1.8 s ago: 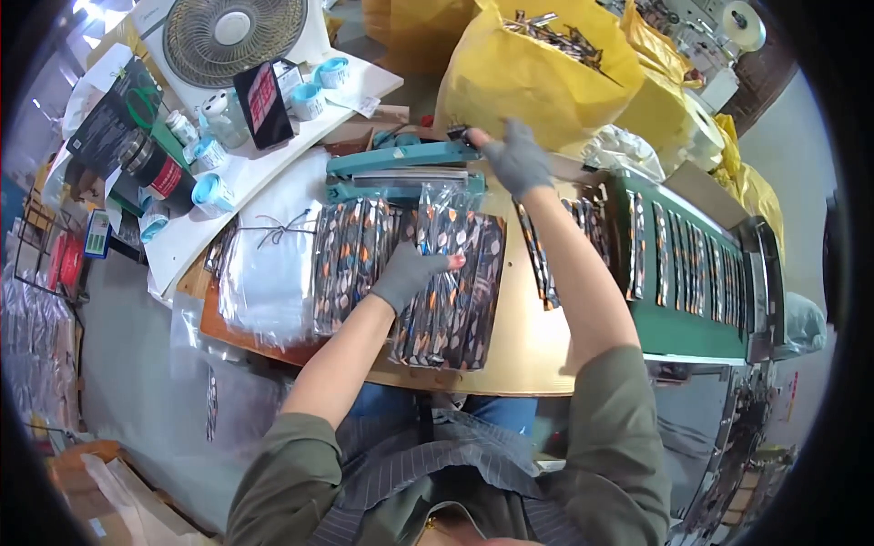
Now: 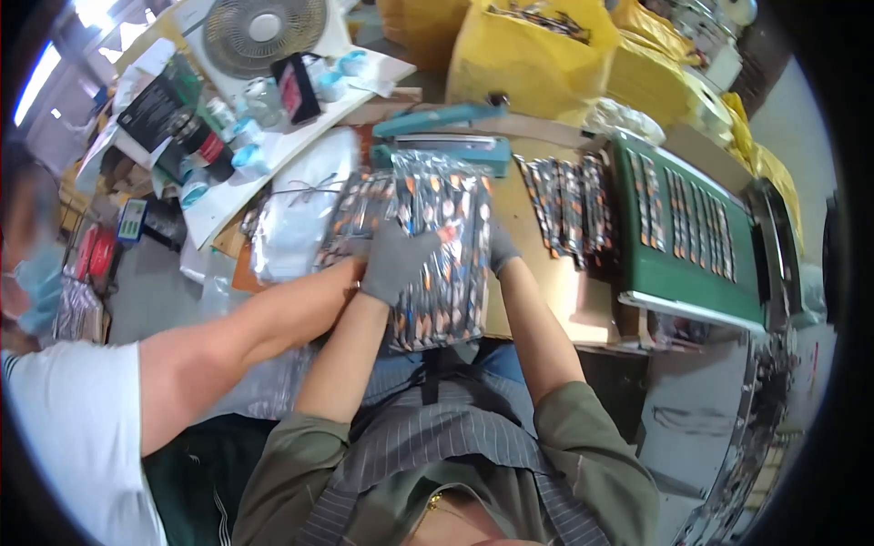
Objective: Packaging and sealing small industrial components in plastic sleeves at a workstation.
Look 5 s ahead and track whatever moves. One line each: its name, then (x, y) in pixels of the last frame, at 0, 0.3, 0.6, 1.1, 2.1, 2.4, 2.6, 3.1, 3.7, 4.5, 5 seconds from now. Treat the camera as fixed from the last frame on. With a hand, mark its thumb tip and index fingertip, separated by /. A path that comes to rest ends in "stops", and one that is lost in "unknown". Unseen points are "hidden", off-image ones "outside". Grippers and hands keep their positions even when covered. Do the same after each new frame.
clear pack of patterned sticks: (440, 259) (446, 235) (381, 225) stops
bundle of patterned wrapped sticks: (567, 205) (567, 205) (567, 205) (561, 203) (469, 238) (448, 344) (458, 357) (440, 346) (458, 350) (505, 198) (461, 210)
clear plastic sleeve: hidden hidden hidden hidden hidden hidden hidden (365, 229) (447, 312) (508, 196) (465, 215)
left hand: (473, 245)/(458, 223) (457, 210)/(435, 172) (461, 245)/(455, 221) (539, 185)/(506, 181) (482, 284)/(481, 221) (447, 313)/(469, 284) (316, 224)/(308, 212) (391, 250)/(394, 234) (428, 347)/(417, 351) (460, 136)/(456, 144) (493, 147)/(491, 129)
right hand: (483, 230)/(483, 224) (545, 255)/(545, 253) (695, 216)/(711, 220) (571, 177)/(603, 171) (449, 254)/(481, 185) (448, 276)/(431, 278) (436, 278)/(426, 280) (411, 265)/(403, 254) (457, 316)/(445, 293) (572, 150)/(569, 154) (510, 180)/(519, 178)

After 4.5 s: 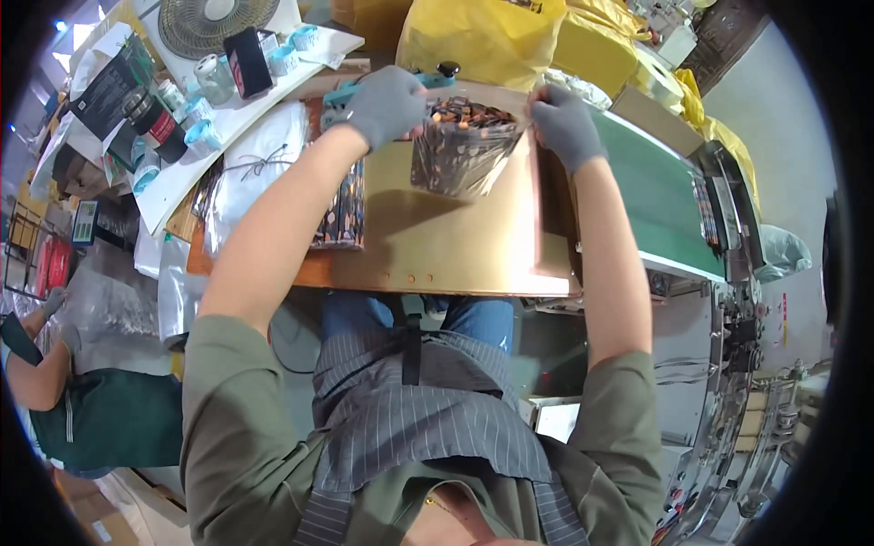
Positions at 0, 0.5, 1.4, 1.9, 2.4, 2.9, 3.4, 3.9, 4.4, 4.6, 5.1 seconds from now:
clear pack of patterned sticks: (343, 207) (343, 207) (343, 207) (343, 207) (303, 189) (103, 334) (59, 285) (30, 279) hidden hidden hidden
teal heat sealer: (341, 101) (341, 101) (371, 118) (366, 105) (382, 113) stops
bundle of patterned wrapped sticks: (464, 147) (429, 162) (394, 185) (377, 186) (268, 258) (220, 294) (88, 276) (39, 293) hidden hidden hidden
clear plastic sleeve: (466, 150) (428, 159) (391, 173) (373, 176) (257, 255) (205, 303) (84, 279) (39, 293) hidden hidden hidden
left hand: (419, 93)/(415, 103) (456, 91)/(453, 77) (391, 141)/(385, 147) (380, 141)/(373, 146) (244, 249)/(238, 241) (158, 298)/(167, 268) (48, 298)/(54, 280) unknown
right hand: (527, 107)/(524, 111) (470, 127)/(478, 128) (436, 84)/(447, 91) (461, 86)/(448, 98) (361, 174)/(353, 174) (194, 235)/(196, 229) (319, 173)/(311, 177) (359, 179)/(341, 183) (401, 196)/(390, 199) (418, 181)/(423, 175) (502, 173)/(536, 160)

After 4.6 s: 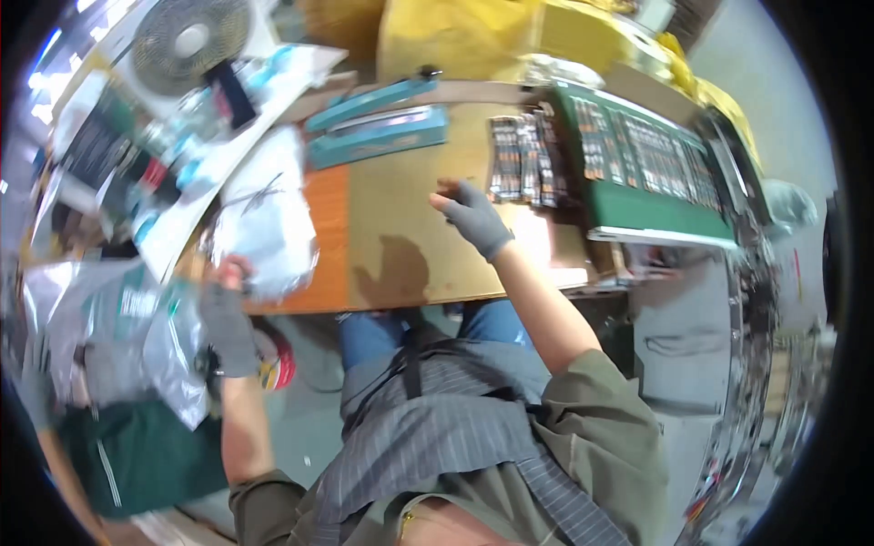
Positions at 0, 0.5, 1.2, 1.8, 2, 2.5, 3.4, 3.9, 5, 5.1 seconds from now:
bundle of patterned wrapped sticks: (526, 160) (531, 172) (525, 179) (525, 179) (525, 179) (525, 179) (493, 206) (488, 170) (463, 321) (461, 326)
clear plastic sleeve: hidden hidden (285, 240) (402, 256) (409, 263) (387, 205) (429, 191) (411, 126) (456, 287) (457, 314)
left hand: (236, 270)/(238, 257) (479, 194)/(462, 176) (286, 220)/(276, 215) (339, 248)/(364, 256) (376, 241)/(373, 202) (439, 206)/(424, 192) (490, 166)/(482, 174) (484, 211)/(465, 150) (452, 362)/(428, 364) (467, 376)/(438, 376)
right hand: (442, 197)/(445, 189) (520, 177)/(552, 160) (549, 247)/(546, 239) (443, 230)/(457, 234) (454, 245)/(461, 227) (670, 181)/(692, 197) (493, 167)/(485, 181) (492, 207)/(484, 148) (488, 321)/(454, 324) (489, 345)/(471, 339)

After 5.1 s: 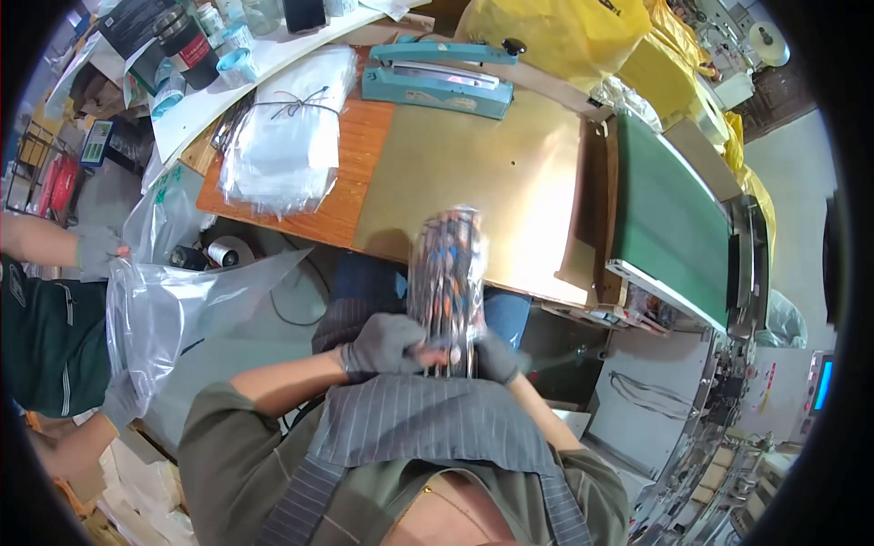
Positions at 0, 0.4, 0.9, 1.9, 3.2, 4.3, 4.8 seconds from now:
bundle of patterned wrapped sticks: (448, 293) (509, 162) (513, 175) (434, 118) (407, 148) stops
clear plastic sleeve: (448, 280) (511, 169) (517, 173) (435, 109) (407, 147) stops
clear plastic sleeve: hidden hidden hidden hidden (292, 142) (430, 206) (398, 138)
left hand: (442, 347)/(412, 339) (458, 129)/(449, 130) (503, 110)/(499, 116) (436, 102)/(431, 102) (318, 148)/(308, 145) (399, 189)/(421, 156) (454, 149)/(435, 129)
right hand: (470, 322)/(452, 310) (572, 159)/(573, 154) (594, 138)/(593, 136) (493, 60)/(505, 67) (457, 221)/(471, 199) (473, 209)/(491, 188) (467, 235)/(490, 217)

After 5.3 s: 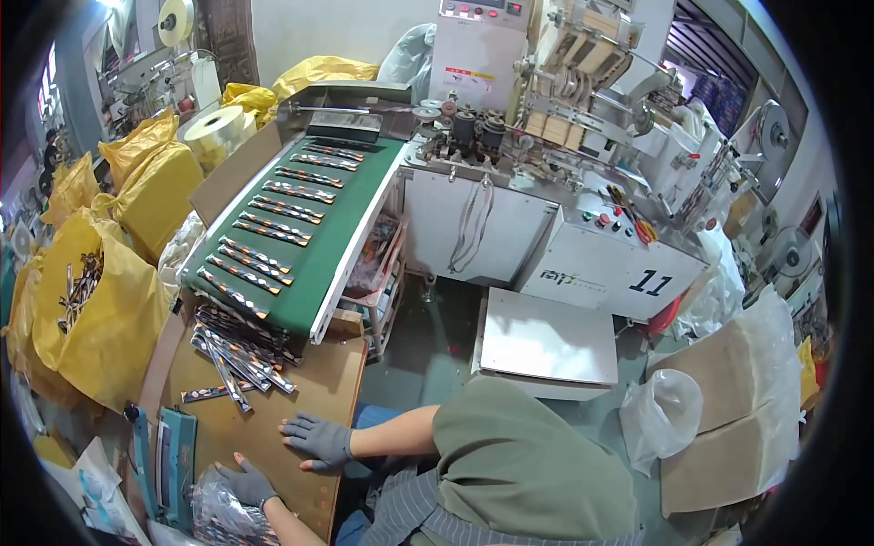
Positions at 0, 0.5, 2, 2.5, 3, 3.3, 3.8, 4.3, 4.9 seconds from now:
bundle of patterned wrapped sticks: (242, 355) (242, 355) (242, 355) (242, 355) (242, 355) (231, 362) (245, 371) (195, 419) (339, 519)
clear plastic sleeve: (223, 501) (223, 497) (220, 491) (230, 501) (233, 504) (225, 455) (233, 451) (187, 469) (261, 487)
left hand: (232, 455)/(212, 462) (229, 453)/(211, 459) (234, 449)/(216, 456) (241, 449)/(218, 459) (238, 452)/(215, 461) (208, 383)/(205, 405) (222, 385)/(215, 397) (229, 428)/(187, 419) (306, 495)/(292, 469)
right hand: (308, 467)/(288, 439) (306, 466)/(287, 437) (308, 462)/(290, 432) (310, 461)/(293, 433) (267, 221)/(282, 199) (223, 342)/(223, 296) (235, 325)/(248, 306) (219, 427)/(193, 397) (278, 501)/(266, 506)

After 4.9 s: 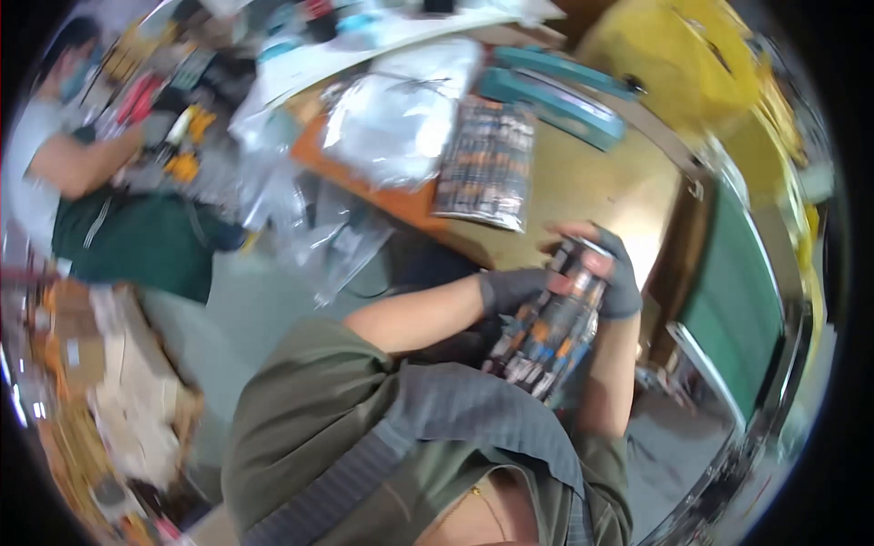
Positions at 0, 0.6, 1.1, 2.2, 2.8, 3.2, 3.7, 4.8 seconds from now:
teal heat sealer: (553, 98) (553, 98) (553, 98) (553, 98) (558, 95) (543, 102) (537, 98) (532, 91)
bundle of patterned wrapped sticks: (486, 164) (486, 164) (486, 164) (486, 164) (486, 164) (486, 164) (486, 164) (482, 288)
clear plastic sleeve: (486, 164) (486, 164) (486, 164) (486, 164) (486, 164) (486, 164) (486, 164) (482, 288)
bundle of patterned wrapped sticks: (550, 321) (532, 316) (609, 166) (641, 199) (554, 191) (526, 169) (529, 159) (494, 267)
clear plastic sleeve: (565, 220) (532, 302) (610, 170) (640, 194) (558, 183) (529, 162) (533, 152) (495, 260)
left hand: (570, 283)/(585, 269) (492, 370)/(475, 357) (585, 127)/(577, 123) (650, 137)/(636, 145) (573, 157)/(563, 150) (531, 134)/(519, 134) (543, 128)/(534, 127) (332, 167)/(320, 171)
right hand: (589, 260)/(560, 227) (545, 362)/(524, 335) (723, 235)/(726, 228) (718, 188)/(722, 179) (638, 86)/(648, 97) (612, 91)/(621, 101) (608, 94)/(615, 104) (531, 280)/(509, 273)

